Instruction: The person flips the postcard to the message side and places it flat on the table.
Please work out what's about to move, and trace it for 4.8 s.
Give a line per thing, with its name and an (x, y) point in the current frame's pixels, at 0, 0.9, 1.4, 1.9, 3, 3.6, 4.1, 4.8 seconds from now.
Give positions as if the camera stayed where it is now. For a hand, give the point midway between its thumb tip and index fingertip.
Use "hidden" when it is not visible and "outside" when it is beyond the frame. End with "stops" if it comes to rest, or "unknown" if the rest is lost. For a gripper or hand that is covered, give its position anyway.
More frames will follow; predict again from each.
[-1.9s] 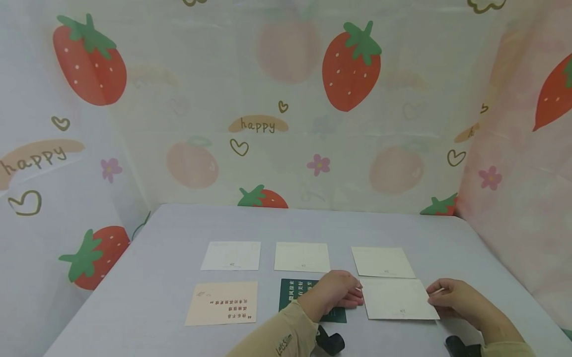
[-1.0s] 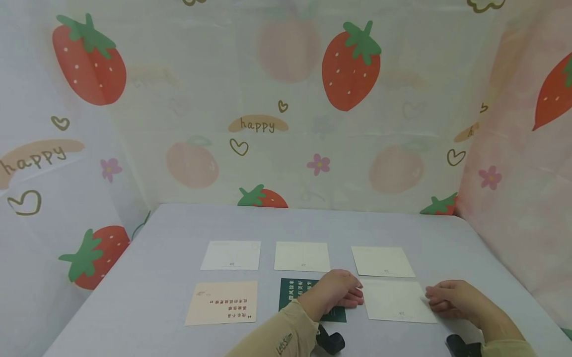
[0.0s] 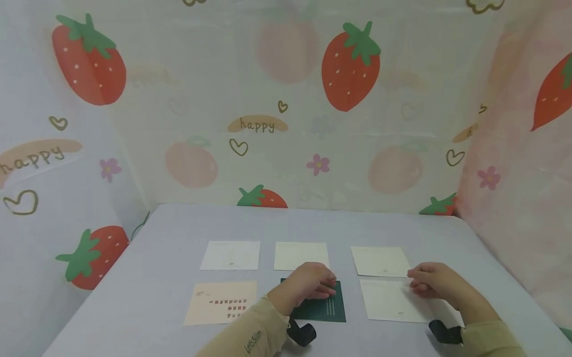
left hand: (328, 271) (282, 268) (270, 269) (269, 271) (270, 270) (273, 271) (277, 270) (280, 271)
right hand: (396, 269) (363, 261) (347, 268) (339, 272) (335, 273) unknown

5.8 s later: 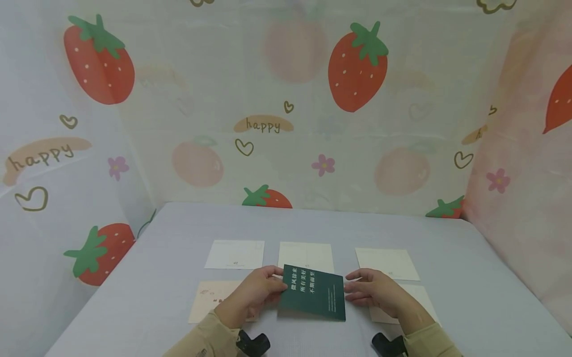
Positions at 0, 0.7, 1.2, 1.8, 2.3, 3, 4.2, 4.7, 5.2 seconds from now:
dark green postcard with white back: (312, 293) (311, 285) (312, 284) (313, 283) (312, 282) (311, 280) (310, 285) stops

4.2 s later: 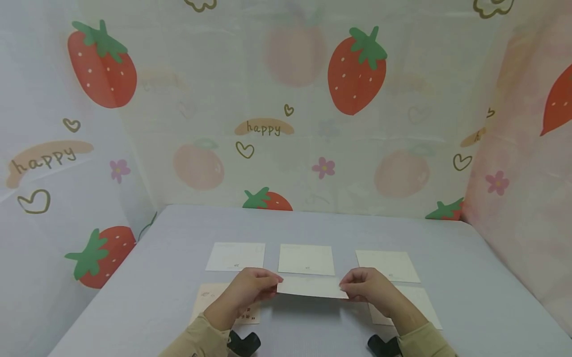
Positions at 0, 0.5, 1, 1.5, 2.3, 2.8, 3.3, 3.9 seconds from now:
dark green postcard with white back: (311, 288) (311, 289) (310, 291) (309, 297) (309, 298) stops

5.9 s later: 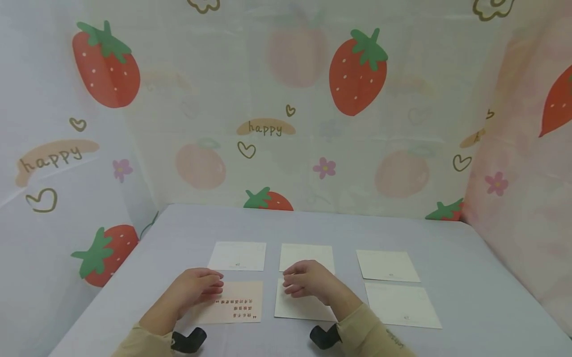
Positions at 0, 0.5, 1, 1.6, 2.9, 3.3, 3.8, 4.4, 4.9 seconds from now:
pink postcard with white back: (229, 301) (229, 301) (229, 301) (229, 301) (228, 299) (228, 298) (228, 297) (228, 294) (231, 290)
left hand: (222, 271) (205, 272) (197, 275) (199, 274) (201, 275) stops
right hand: (281, 270) (269, 276) (263, 280) stops

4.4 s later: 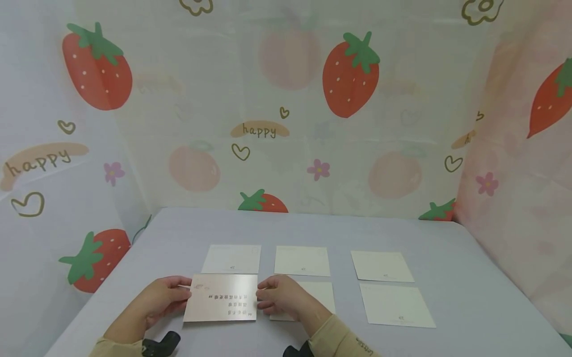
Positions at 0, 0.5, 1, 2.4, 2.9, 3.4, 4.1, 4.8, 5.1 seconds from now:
pink postcard with white back: (223, 297) (225, 293) (225, 292) (226, 285) (227, 286) (227, 288) (228, 289) stops

